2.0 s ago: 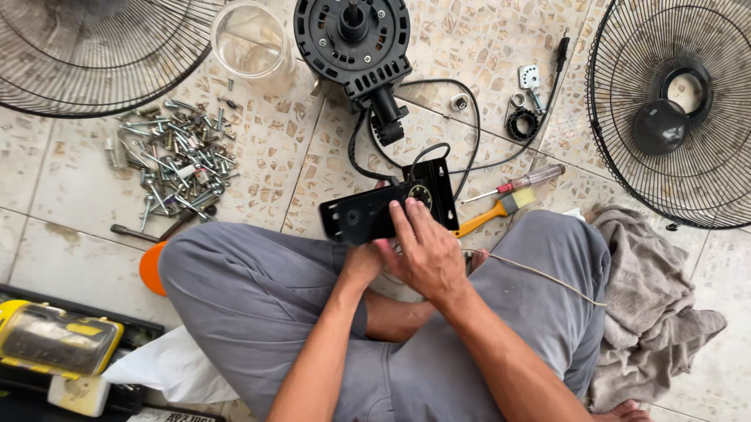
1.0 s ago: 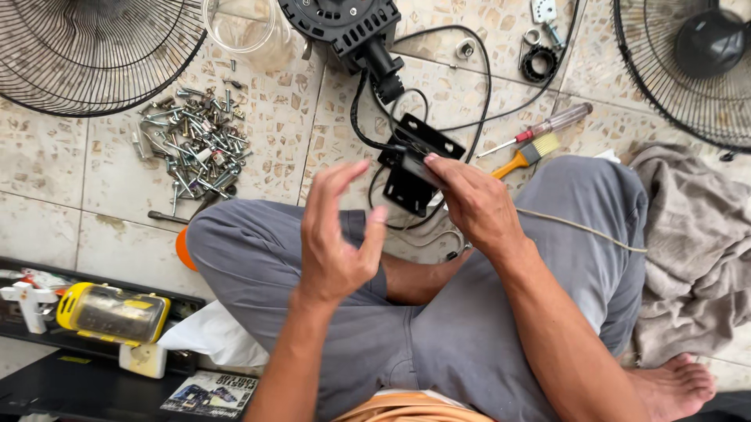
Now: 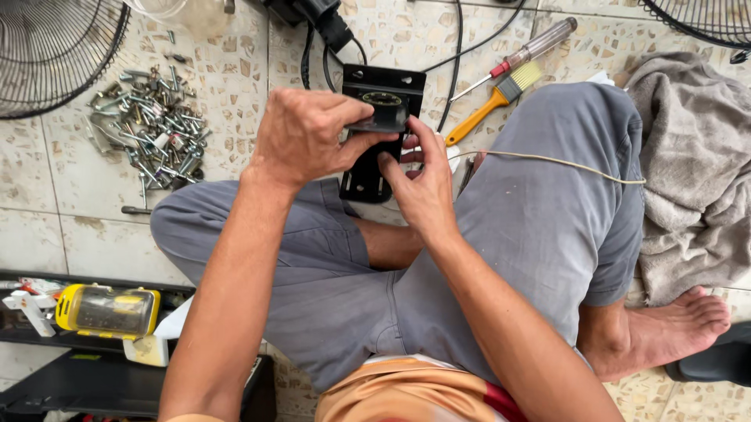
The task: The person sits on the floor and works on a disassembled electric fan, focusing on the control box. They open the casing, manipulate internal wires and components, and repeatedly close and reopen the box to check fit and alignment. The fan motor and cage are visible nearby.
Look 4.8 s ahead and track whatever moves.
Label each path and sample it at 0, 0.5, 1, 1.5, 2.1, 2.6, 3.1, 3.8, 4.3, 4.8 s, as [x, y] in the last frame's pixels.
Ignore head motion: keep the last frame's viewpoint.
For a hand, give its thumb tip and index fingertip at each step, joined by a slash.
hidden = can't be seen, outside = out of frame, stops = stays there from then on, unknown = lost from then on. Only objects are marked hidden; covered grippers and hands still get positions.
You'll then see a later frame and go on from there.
left hand: [389, 135]/[365, 114] [390, 131]/[341, 105] [390, 136]/[344, 69] [390, 149]/[344, 57] [383, 147]/[334, 49] [388, 151]/[326, 47] [394, 162]/[314, 60] [392, 152]/[344, 58] [390, 154]/[355, 62] [392, 157]/[365, 73]
right hand: [382, 158]/[407, 118] [381, 154]/[402, 114] [375, 155]/[395, 117] [374, 156]/[389, 123] [372, 151]/[387, 124] [373, 152]/[384, 122] [376, 152]/[383, 112] [390, 132]/[396, 118] [388, 131]/[408, 112] [387, 135]/[399, 131]

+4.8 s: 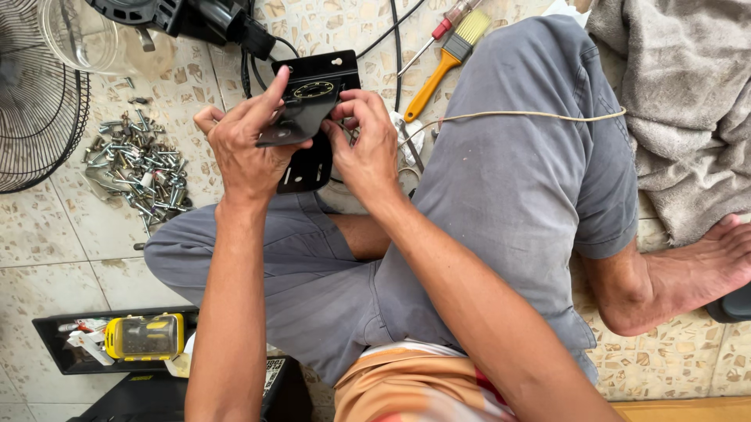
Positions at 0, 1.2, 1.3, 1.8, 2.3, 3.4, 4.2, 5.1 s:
black fan control box with mounting bracket: [307, 115] [315, 101] [316, 102] [318, 105] [325, 115] [326, 126] [324, 137] [321, 119]
left hand: [323, 146]/[281, 68] [319, 165]/[283, 77] [314, 154]/[283, 73] [293, 127]/[285, 75] [299, 132]/[290, 89] [308, 144]/[297, 104] [290, 138]/[278, 124] [284, 117]/[280, 114]
right hand: [327, 124]/[337, 117] [341, 108]/[344, 84] [344, 114]/[343, 90] [351, 122]/[341, 89] [369, 144]/[344, 101] [344, 139]/[331, 103] [354, 146]/[340, 125] [348, 127]/[349, 94]

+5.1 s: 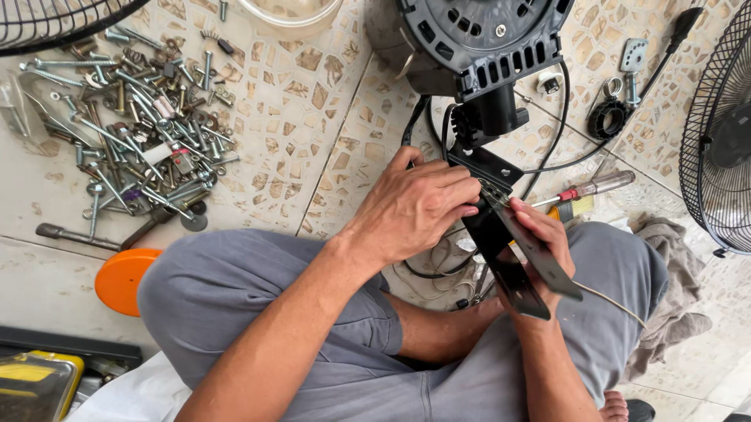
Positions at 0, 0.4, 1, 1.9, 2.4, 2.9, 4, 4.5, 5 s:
black fan control box with mounting bracket: [502, 232] [497, 220] [493, 222] [434, 198] [439, 187] [437, 185] [439, 181] [437, 173] [444, 174]
left hand: [476, 212]/[466, 201] [473, 206]/[471, 192] [457, 234]/[490, 193] [403, 165]/[385, 168] [397, 151]/[386, 156] [438, 217]/[413, 171] [442, 207]/[411, 171] [445, 198]/[410, 161] [440, 213]/[412, 169]
right hand: [503, 244]/[521, 218] [482, 242]/[519, 211] [476, 237]/[500, 208] [489, 183]/[509, 159] [475, 171]/[482, 156] [466, 167]/[479, 147] [482, 161]/[486, 138] [479, 159]/[480, 138] [493, 176]/[500, 137]

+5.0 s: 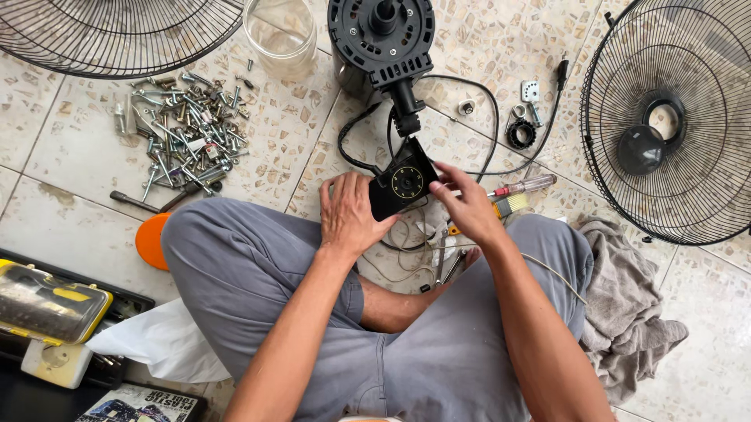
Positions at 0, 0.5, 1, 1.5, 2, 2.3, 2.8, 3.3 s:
left hand: [398, 216]/[370, 179] [395, 214]/[372, 176] [396, 212]/[373, 177] [398, 210]/[373, 179] [396, 208]/[361, 177] [390, 197]/[362, 185] [393, 210]/[372, 175] [392, 200]/[378, 166]
right hand: [433, 185]/[437, 161] [431, 197]/[431, 175] [415, 189]/[436, 166] [411, 188]/[410, 179] [421, 180]/[424, 168] [437, 185]/[443, 175] [433, 202]/[448, 192] [425, 196]/[455, 143]

